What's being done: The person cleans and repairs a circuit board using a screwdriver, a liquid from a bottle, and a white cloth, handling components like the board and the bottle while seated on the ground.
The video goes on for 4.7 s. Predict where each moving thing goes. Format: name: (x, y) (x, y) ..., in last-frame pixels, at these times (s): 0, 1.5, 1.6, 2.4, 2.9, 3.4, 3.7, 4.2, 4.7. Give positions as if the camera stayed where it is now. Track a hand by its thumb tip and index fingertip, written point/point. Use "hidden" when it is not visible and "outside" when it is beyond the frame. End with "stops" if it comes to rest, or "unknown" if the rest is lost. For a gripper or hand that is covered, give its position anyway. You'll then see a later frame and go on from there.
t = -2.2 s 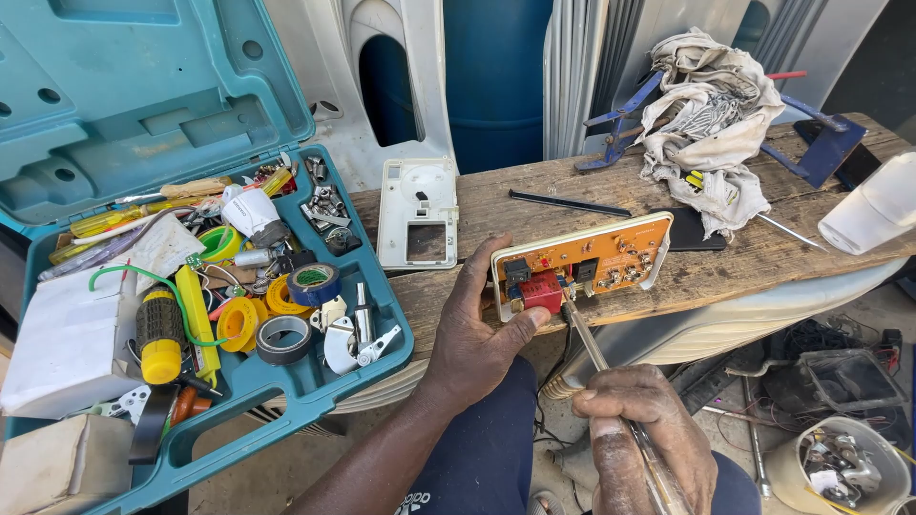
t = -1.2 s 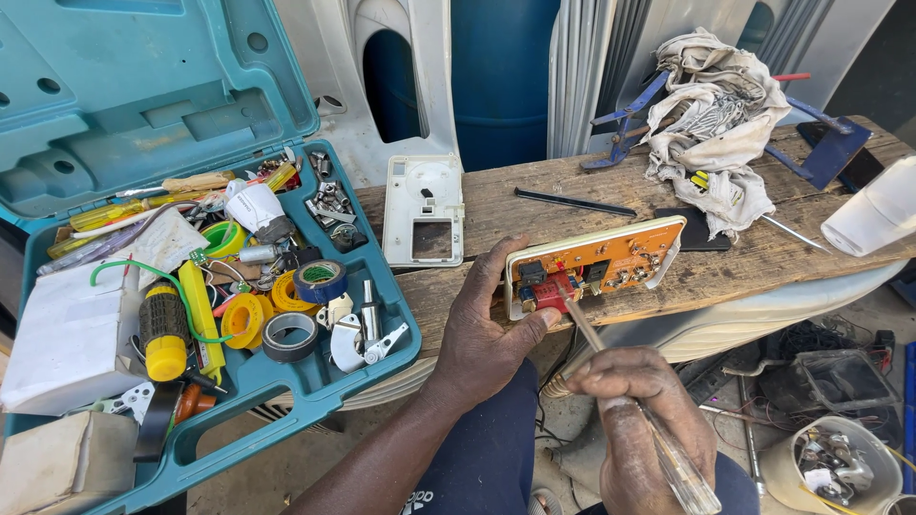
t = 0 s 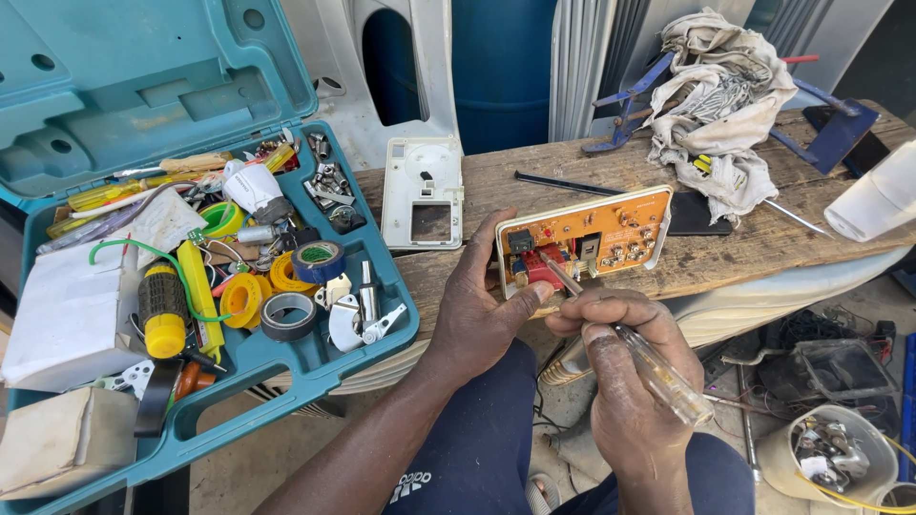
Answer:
orange circuit board in white casing: (584, 243) (583, 241) (586, 241) (566, 246) (584, 245) (565, 245) (559, 245) stops
clear-handled tester screwdriver: (620, 333) (658, 379) (668, 377) outside (894, 250) (702, 282) (691, 285) (704, 280) (703, 277)
clear plastic bottle with white cap: (877, 193) (877, 193) (877, 193) (893, 175) (801, 242) (680, 326) (664, 327) (677, 326) (672, 324)
right hand: (593, 323)/(593, 316) (613, 361)/(601, 344) (622, 344)/(611, 340) (877, 182)/outside (804, 263)/(865, 258) (643, 316)/(617, 274) (629, 313)/(622, 271) (648, 313)/(655, 260) (643, 308)/(641, 255)

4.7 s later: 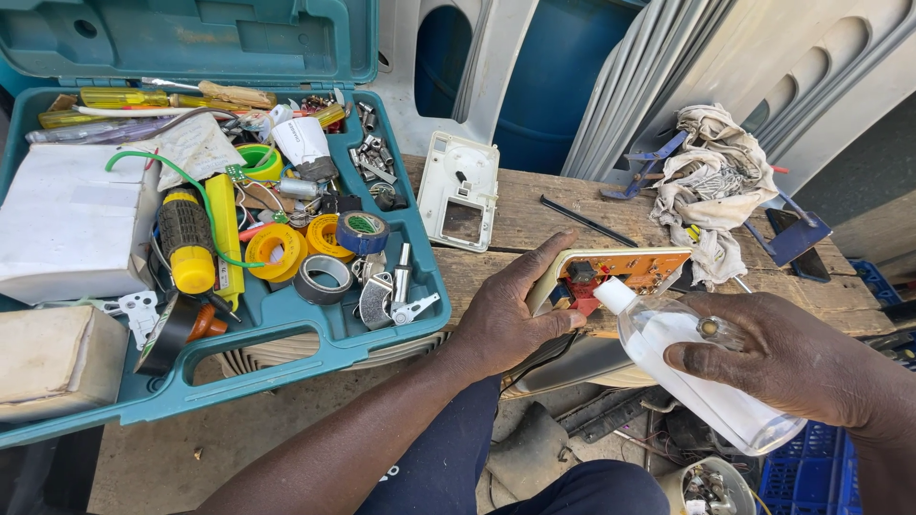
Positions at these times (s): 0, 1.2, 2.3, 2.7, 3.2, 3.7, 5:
orange circuit board in white casing: (608, 278) (623, 284) (629, 283) stops
clear-handled tester screwdriver: (720, 332) (886, 321) (772, 427) (662, 426) (654, 409) (662, 406) (652, 393)
clear plastic bottle with white cap: (697, 366) (860, 304) (840, 278) stops
right hand: (670, 347)/(661, 301) (846, 304)/(864, 315) (821, 423)/(772, 396) (647, 407)/(642, 387) (638, 387)/(629, 369) (649, 382)/(640, 360) (650, 368)/(637, 345)

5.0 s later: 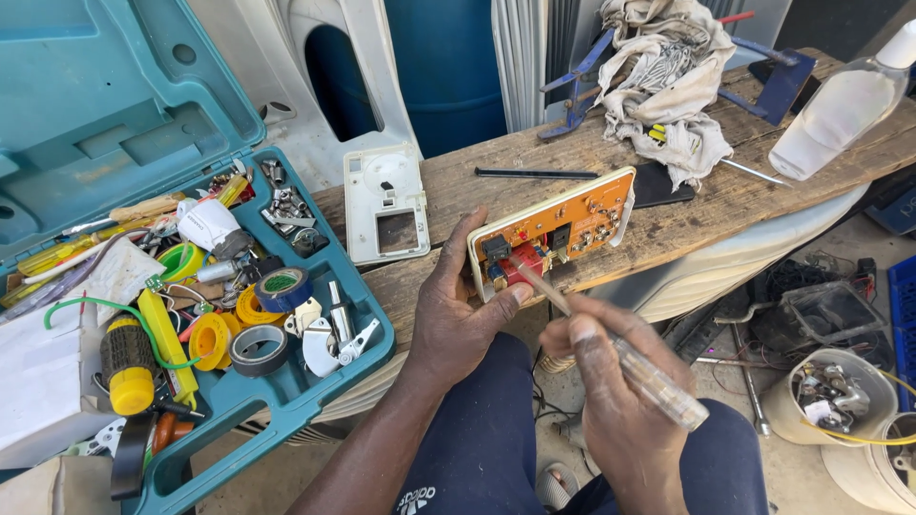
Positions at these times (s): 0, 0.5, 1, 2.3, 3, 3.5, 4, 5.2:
orange circuit board in white casing: (552, 233) (555, 235) (556, 234) (664, 293) outside outside outside (605, 254)
clear-handled tester screwdriver: (607, 340) (626, 323) (642, 323) (778, 442) outside outside outside (668, 399)
left hand: (525, 288)/(484, 211) (526, 289)/(483, 211) (526, 290)/(484, 211) (643, 360)/(596, 256) outside outside outside (557, 306)/(521, 216)
right hand: (590, 316)/(580, 293) (608, 305)/(584, 290) (629, 311)/(608, 295) (810, 432)/(752, 403) outside outside outside (641, 362)/(628, 339)

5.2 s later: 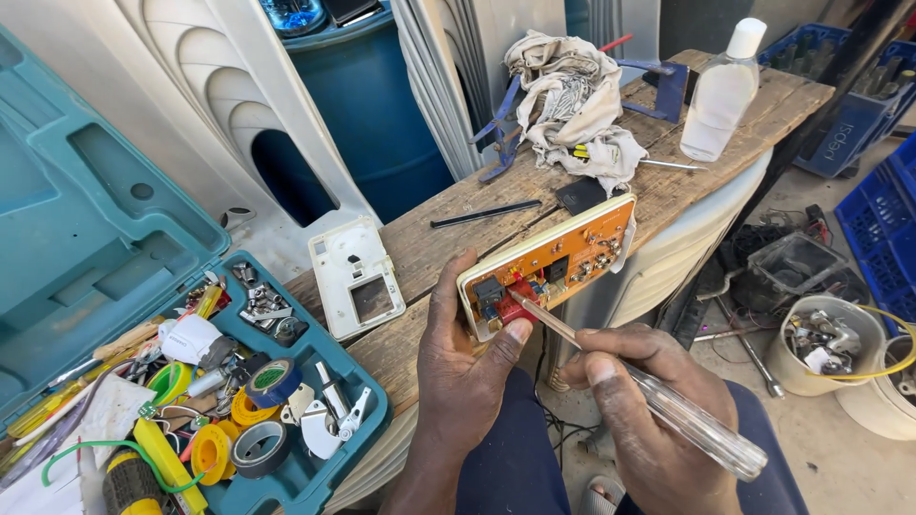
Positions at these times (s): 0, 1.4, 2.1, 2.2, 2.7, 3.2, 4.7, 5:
orange circuit board in white casing: (548, 266) (509, 260) (461, 268) (458, 271) (446, 274) (452, 267) stops
clear-handled tester screwdriver: (633, 379) (658, 370) (632, 132) (630, 118) (566, 200) (480, 311) (555, 316) (548, 289)
dirty white cloth: (571, 109) (571, 109) (575, 101) (574, 104) (627, 38) (535, 148) (532, 159) (541, 153)
left hand: (519, 322)/(470, 251) (489, 313)/(439, 258) (445, 309)/(388, 269) (444, 308)/(388, 268) (434, 312)/(383, 269) (448, 317)/(398, 267) (446, 309)/(406, 267) (448, 308)/(410, 268)
right hand: (600, 352)/(587, 335) (628, 347)/(613, 331) (624, 144)/(663, 160) (623, 130)/(652, 148) outside (485, 318)/(461, 282) (524, 309)/(518, 307) (532, 280)/(522, 283)

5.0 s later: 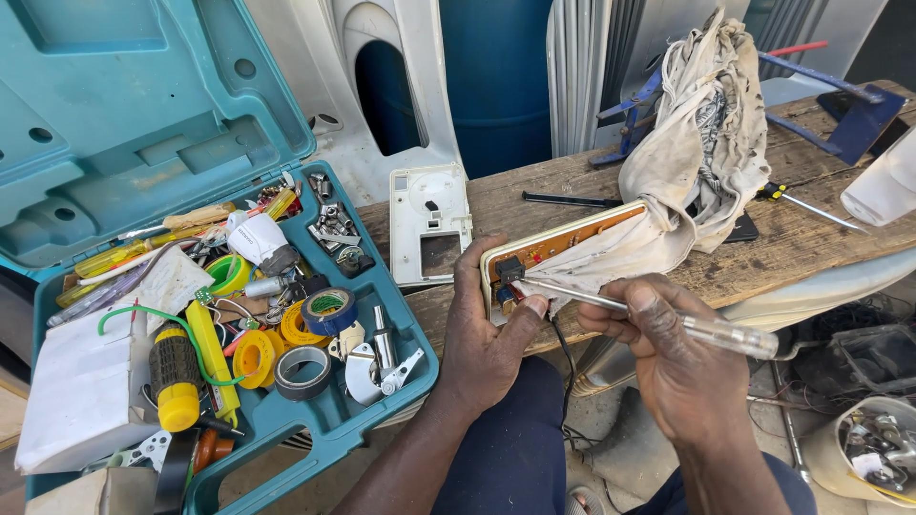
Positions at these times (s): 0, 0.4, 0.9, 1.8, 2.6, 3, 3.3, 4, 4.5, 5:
clear-handled tester screwdriver: (651, 313) (661, 315) (650, 315) (655, 350) (653, 332) (656, 340) (660, 349) (658, 347) (708, 355) (688, 365)
dirty white cloth: (688, 154) (681, 158) (682, 157) (695, 164) (698, 168) (700, 169) (706, 168) (714, 162) (710, 171) (707, 173)
left hand: (538, 299)/(504, 240) (538, 301)/(507, 242) (538, 300)/(510, 246) (533, 307)/(507, 253) (534, 311)/(513, 247) (546, 310)/(513, 249) (553, 310)/(513, 252) (564, 310)/(512, 247) (564, 304)/(474, 215) (563, 305)/(480, 218)
right hand: (638, 298)/(621, 296) (584, 300)/(577, 287) (578, 300)/(572, 288) (574, 308)/(567, 293) (585, 321)/(573, 307) (583, 315)/(575, 300) (592, 308)/(584, 295) (584, 308)/(580, 289) (639, 330)/(633, 316) (619, 322)/(601, 300)

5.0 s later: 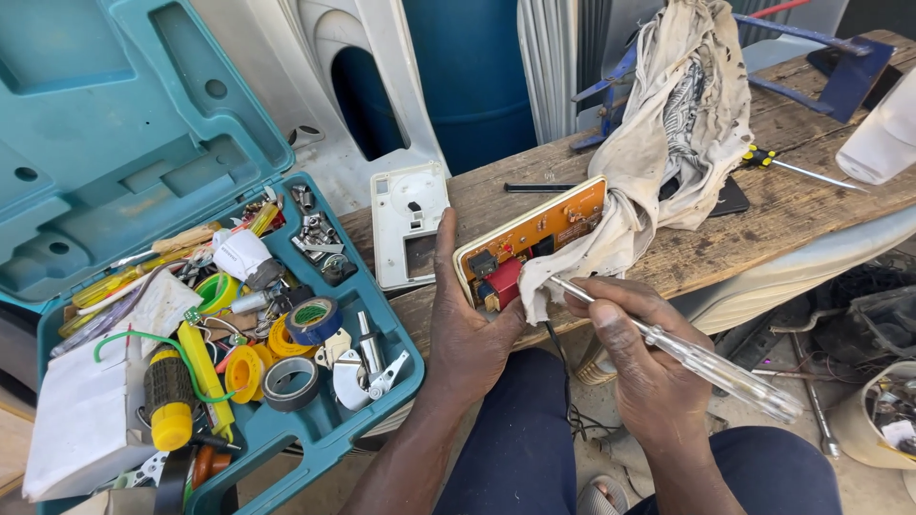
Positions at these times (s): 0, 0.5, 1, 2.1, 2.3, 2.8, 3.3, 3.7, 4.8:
clear-handled tester screwdriver: (670, 343) (639, 377) (638, 383) (605, 389) (636, 369) (632, 364) (699, 305) (645, 352) (659, 215)
dirty white cloth: (667, 143) (663, 140) (665, 137) (656, 146) (655, 143) (646, 143) (649, 141) (644, 142) (639, 131)
left hand: (542, 292)/(453, 211) (543, 296)/(475, 215) (541, 295)/(477, 218) (533, 291)/(476, 217) (532, 294)/(476, 214) (530, 297)/(472, 216) stops
right hand: (597, 305)/(580, 284) (564, 316)/(561, 304) (550, 332)/(543, 321) (531, 327)/(519, 314) (544, 332)/(532, 315) (554, 324)/(542, 310) (669, 275)/(619, 294) (536, 325)/(556, 319) (563, 274)/(570, 262)

